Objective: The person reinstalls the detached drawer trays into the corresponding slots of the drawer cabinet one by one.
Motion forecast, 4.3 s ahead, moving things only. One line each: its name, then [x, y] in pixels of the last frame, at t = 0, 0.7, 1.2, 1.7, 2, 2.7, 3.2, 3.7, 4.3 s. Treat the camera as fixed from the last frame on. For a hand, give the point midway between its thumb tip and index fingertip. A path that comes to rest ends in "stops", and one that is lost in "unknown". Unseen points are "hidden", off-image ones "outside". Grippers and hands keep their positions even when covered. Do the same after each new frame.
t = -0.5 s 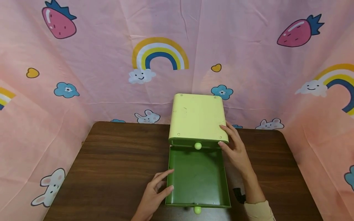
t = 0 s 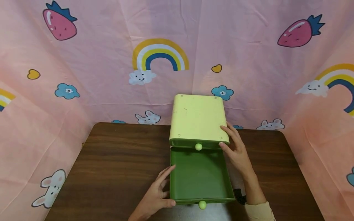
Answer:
green drawer tray with round knob: [201, 175] [200, 173] [200, 170] [200, 170] [199, 168] [198, 167] [198, 164] stops
left hand: [170, 179] [169, 176] [169, 172] [168, 173] [169, 171] [168, 169] [168, 168] stops

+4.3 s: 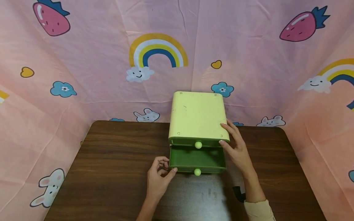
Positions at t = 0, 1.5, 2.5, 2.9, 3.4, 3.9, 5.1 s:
green drawer tray with round knob: [197, 160] [197, 156] [197, 154] [197, 153] [196, 152] stops
left hand: [167, 164] [168, 151] [170, 147] [170, 146] [171, 144] stops

